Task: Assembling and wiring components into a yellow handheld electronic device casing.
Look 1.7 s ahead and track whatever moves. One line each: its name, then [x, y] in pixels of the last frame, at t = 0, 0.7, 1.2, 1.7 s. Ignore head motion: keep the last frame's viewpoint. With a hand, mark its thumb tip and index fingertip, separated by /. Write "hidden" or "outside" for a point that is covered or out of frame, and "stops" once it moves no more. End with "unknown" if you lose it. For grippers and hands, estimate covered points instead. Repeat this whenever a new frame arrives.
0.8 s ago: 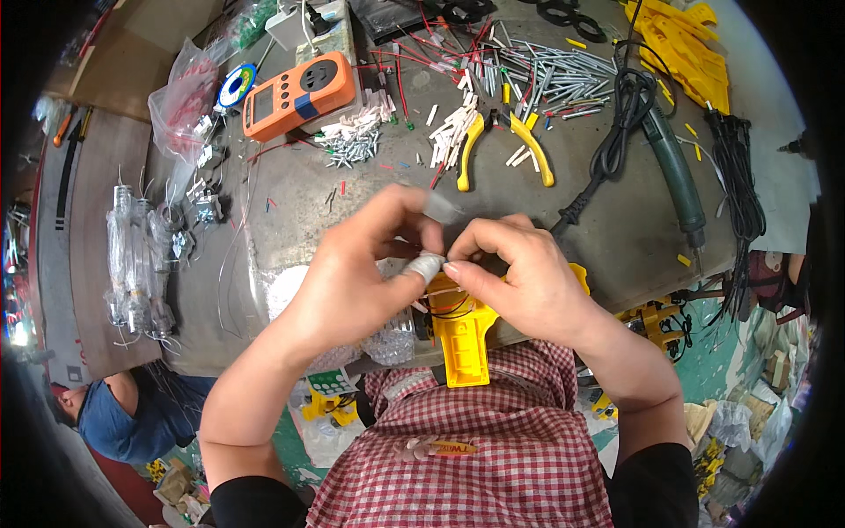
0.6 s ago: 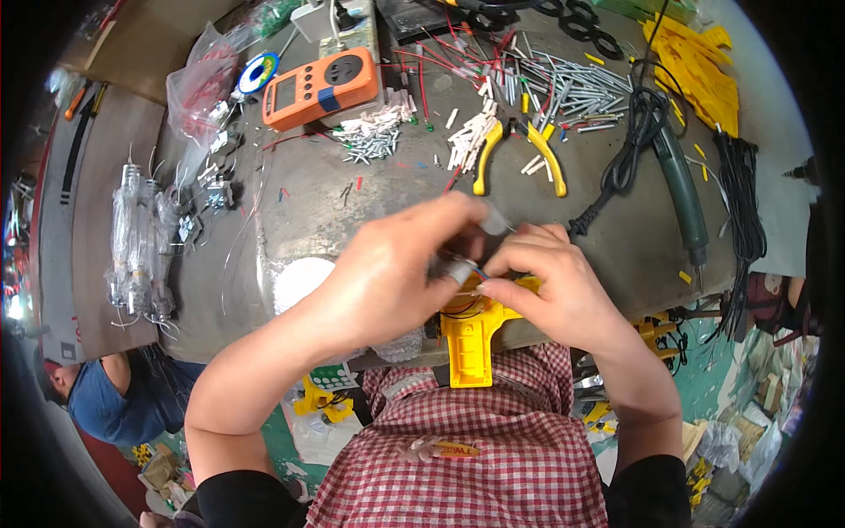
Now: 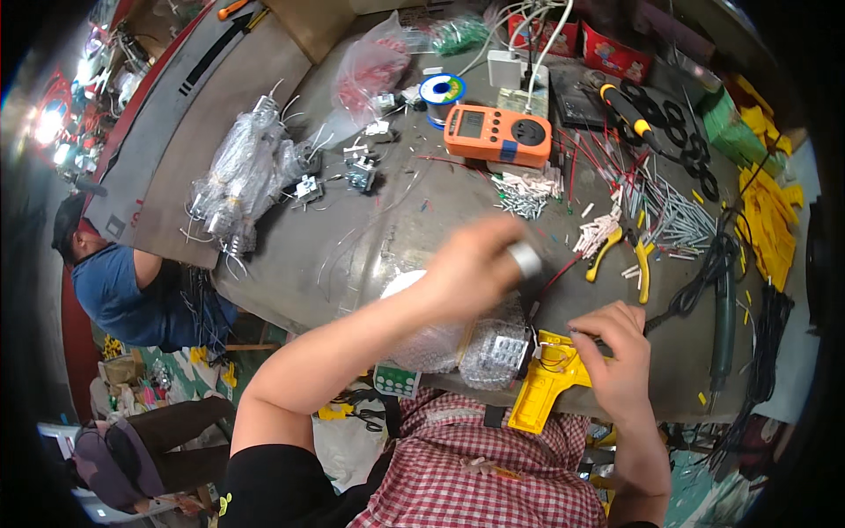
small metal thermostat switch: [362, 177] [460, 345] [530, 462] hidden
left hand: [505, 257]/[512, 236] [413, 295]/[373, 218] [440, 411]/[473, 392] [466, 427]/[503, 408]
right hand: [573, 346]/[581, 321] [426, 282]/[389, 239] [533, 458]/[523, 406] [571, 446]/[561, 424]

